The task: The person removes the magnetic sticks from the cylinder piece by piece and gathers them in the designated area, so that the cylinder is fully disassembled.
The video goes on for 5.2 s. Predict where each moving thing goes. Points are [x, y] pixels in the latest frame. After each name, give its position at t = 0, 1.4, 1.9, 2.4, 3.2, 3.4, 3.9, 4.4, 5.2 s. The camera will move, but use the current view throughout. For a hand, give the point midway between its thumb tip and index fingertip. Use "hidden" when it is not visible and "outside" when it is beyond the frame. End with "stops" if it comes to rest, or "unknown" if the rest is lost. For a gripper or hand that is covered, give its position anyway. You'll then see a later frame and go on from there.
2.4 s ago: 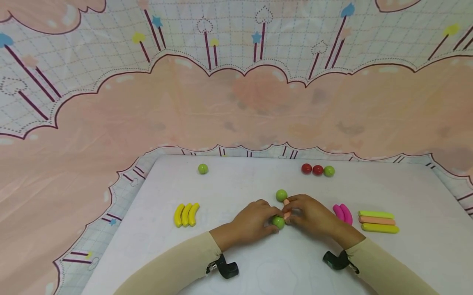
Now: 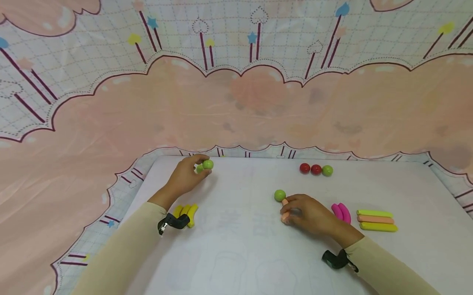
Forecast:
green ball: [208, 165] [190, 172] stops
left hand: [205, 165] [186, 171] [186, 170] [200, 162] [241, 184] [246, 188] [259, 193] [271, 196] [276, 196]

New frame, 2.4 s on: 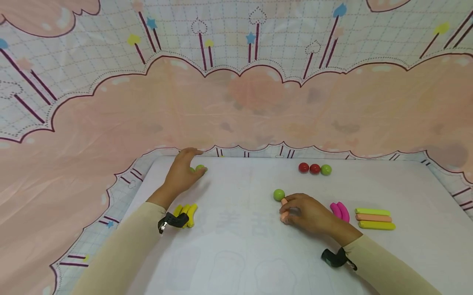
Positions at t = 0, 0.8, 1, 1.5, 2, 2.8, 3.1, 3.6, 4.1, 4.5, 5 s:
green ball: [279, 195] [279, 195] [279, 195] [279, 195] [279, 195] [278, 195] [275, 190] [259, 181] [238, 167] [220, 161] [198, 158]
left hand: [200, 162] [240, 184] [245, 188] [258, 192] [271, 195] [275, 195] [272, 192] [256, 182] [234, 167] [216, 160] [193, 158]

